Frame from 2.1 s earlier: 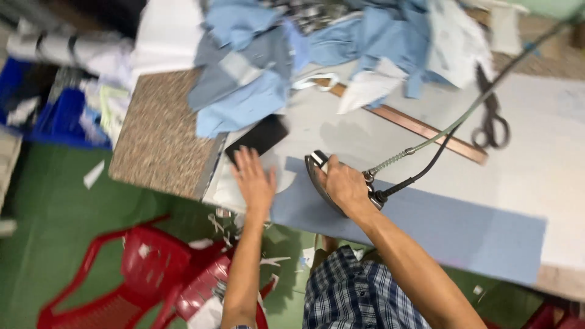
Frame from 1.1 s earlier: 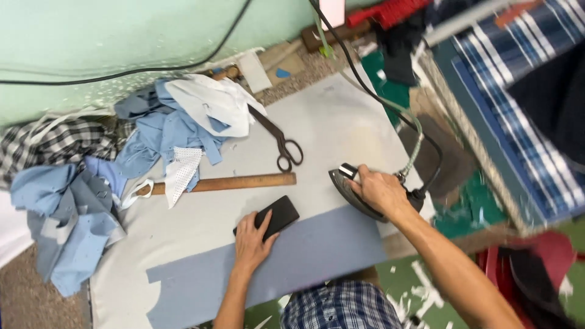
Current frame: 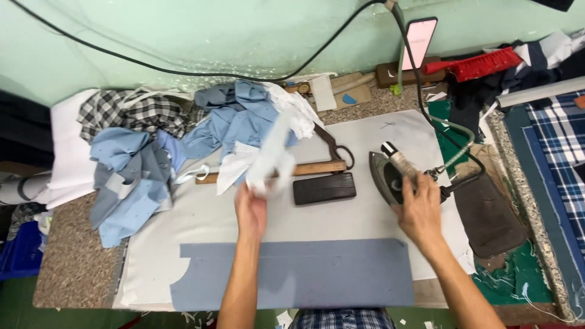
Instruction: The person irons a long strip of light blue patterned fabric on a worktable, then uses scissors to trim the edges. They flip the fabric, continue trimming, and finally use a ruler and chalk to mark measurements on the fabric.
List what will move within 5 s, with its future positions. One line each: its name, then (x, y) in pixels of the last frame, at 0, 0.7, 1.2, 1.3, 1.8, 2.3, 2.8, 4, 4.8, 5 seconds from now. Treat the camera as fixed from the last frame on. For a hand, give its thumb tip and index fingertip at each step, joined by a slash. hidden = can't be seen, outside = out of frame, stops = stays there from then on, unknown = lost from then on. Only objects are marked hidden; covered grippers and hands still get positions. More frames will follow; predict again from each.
long white interfacing strip: (271, 160) (306, 234) (291, 234) (270, 239) (267, 248) (262, 242) (325, 248) (288, 268) (290, 255) (297, 256)
long white interfacing strip: (271, 160) (310, 227) (289, 229) (268, 234) (264, 240) (306, 221) (165, 178) (224, 159) stops
left hand: (255, 183)/(251, 173) (240, 266)/(247, 264) (281, 211)/(281, 202) (331, 250)/(332, 238) (349, 256)/(349, 258) (309, 215)/(307, 216) (72, 98)/(62, 108) (203, 262)/(194, 257) (246, 281)/(251, 273) (276, 267)/(290, 257)
right hand: (395, 206)/(405, 177) (380, 188)/(376, 187) (371, 239)/(367, 239) (366, 245)/(364, 244) (352, 256)/(357, 248) (369, 263)/(372, 266) (432, 303)/(430, 299) (380, 270)/(387, 263) (410, 177)/(412, 167) (386, 160)/(400, 158)

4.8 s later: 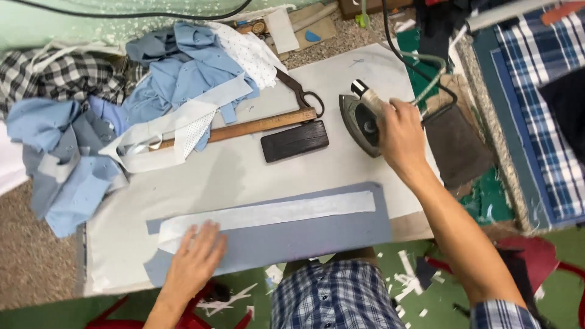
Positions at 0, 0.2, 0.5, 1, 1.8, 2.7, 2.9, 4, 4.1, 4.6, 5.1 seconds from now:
steam iron: (370, 121) (371, 122) (390, 146) (428, 206) (403, 184) (402, 159) (399, 155) (419, 181) (428, 194) (418, 176) (393, 143)
long white interfacing strip: (265, 214) (270, 214) (269, 212) (264, 212) (262, 213) (278, 207) (279, 206) (276, 207) (275, 209) (277, 214) (260, 216)
left hand: (221, 247)/(225, 238) (250, 229)/(263, 216) (341, 220)/(332, 204) (354, 214)/(343, 194) (370, 225)/(355, 202) (392, 212)/(368, 188) (392, 212)/(368, 188) (386, 209)/(369, 187) (385, 210)/(369, 188) (338, 233)/(322, 215) (171, 257)/(153, 254)
right hand: (383, 116)/(385, 105) (357, 102)/(371, 99) (380, 137)/(391, 123) (432, 210)/(438, 191) (402, 184)/(405, 169) (404, 152)/(411, 140) (403, 147)/(411, 137) (422, 177)/(430, 163) (430, 193)/(438, 177) (407, 170)/(425, 159) (335, 191)/(341, 165)

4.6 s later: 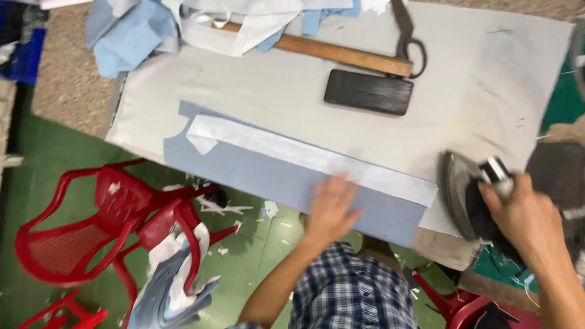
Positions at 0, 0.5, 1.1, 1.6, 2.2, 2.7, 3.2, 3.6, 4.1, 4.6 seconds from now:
steam iron: (484, 201) (480, 151) (480, 151) (480, 151) (480, 151) (480, 148) (479, 189) (464, 246) (447, 224) (471, 187)
long white interfacing strip: (311, 157) (295, 150) (302, 152) (296, 150) (283, 146) stops
left hand: (362, 209)/(356, 182) (192, 141)/(178, 130) (152, 106)/(157, 101) (233, 142)/(224, 118) (249, 164)/(246, 145) (399, 220)/(394, 206) (425, 214)/(421, 194) (417, 217)/(414, 198) (415, 209)/(412, 191) (424, 208)/(418, 187)
right hand: (483, 189)/(512, 188) (387, 167)/(413, 143) (366, 189)/(390, 173) (363, 188)/(380, 173) (474, 210)/(491, 199) (505, 160)/(524, 141) (500, 180)/(518, 167) (476, 244)/(495, 232) (453, 217)/(472, 217) (484, 173)/(506, 177)

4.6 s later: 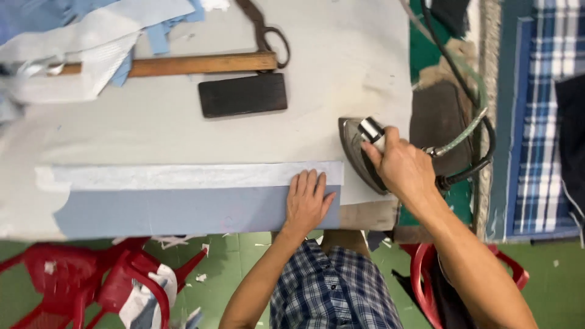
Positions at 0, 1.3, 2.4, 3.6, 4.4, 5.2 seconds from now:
steam iron: (373, 154) (323, 171) (287, 169) (346, 175) (239, 178) (251, 173)
left hand: (336, 192)/(324, 174) (211, 193)/(188, 172) (132, 213)/(106, 204) (187, 191)/(164, 167) (125, 180)/(106, 159) (116, 194)/(94, 175)
right hand: (365, 147)/(387, 141) (295, 192)/(300, 170) (297, 192)/(257, 184) (336, 191)/(329, 174) (181, 205)/(186, 176) (195, 203)/(205, 172)

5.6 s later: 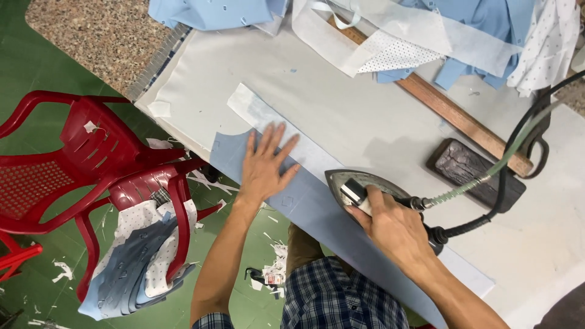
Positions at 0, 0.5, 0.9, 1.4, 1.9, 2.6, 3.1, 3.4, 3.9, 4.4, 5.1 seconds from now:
steam iron: (370, 199) (365, 200) (359, 193) (332, 171) (312, 158) (268, 120) (396, 229) (485, 296) (511, 317) (460, 272) (309, 161)
dark wooden pressing block: (475, 175) (475, 175) (475, 175) (475, 175) (475, 175) (475, 175) (475, 175) (475, 175) (473, 185) (298, 200) (381, 235)
left hand: (300, 164)/(298, 133) (281, 160)/(272, 130) (273, 144)/(267, 113) (267, 136)/(260, 108) (248, 125)/(239, 100) (239, 126)/(215, 98) (330, 190)/(324, 159) (370, 192)/(372, 163) (459, 202)/(469, 166) (296, 207)/(281, 192) (392, 254)/(414, 237)
right hand: (350, 211)/(370, 189) (405, 248)/(383, 221) (341, 202)/(361, 181) (316, 176)/(333, 154) (292, 160)/(315, 149) (244, 111)/(272, 98) (372, 228)/(390, 224) (464, 298)/(478, 288) (490, 318)/(503, 307) (438, 279)/(444, 257) (286, 150)/(303, 135)

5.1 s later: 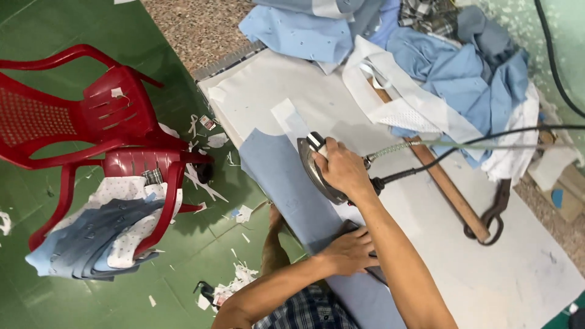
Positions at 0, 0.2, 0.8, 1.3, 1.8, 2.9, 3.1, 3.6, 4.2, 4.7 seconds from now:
steam iron: (327, 168) (325, 171) (307, 136) (306, 142) (304, 127) (299, 123) (297, 123) (300, 124) (321, 166) (395, 276)
dark wooden pressing block: (364, 251) (366, 242) (350, 211) (342, 213) (367, 208) (373, 219) (373, 221) (253, 149) (291, 124) (361, 224)
left hand: (366, 275)/(389, 262) (368, 261)/(387, 253) (373, 225)/(359, 231) (372, 247)/(362, 245) (225, 101)/(227, 82) (353, 274)/(384, 253) (368, 242)/(390, 232) (226, 181)/(256, 176) (274, 137)/(294, 127) (332, 222)/(358, 225)
right hand: (314, 152)/(327, 148) (308, 162)/(327, 159) (294, 123)/(314, 124) (295, 124)/(313, 127) (301, 104)/(315, 119) (292, 102)/(305, 117) (290, 104)/(303, 119) (296, 101)/(307, 116) (315, 140)/(323, 155) (406, 257)/(406, 271)

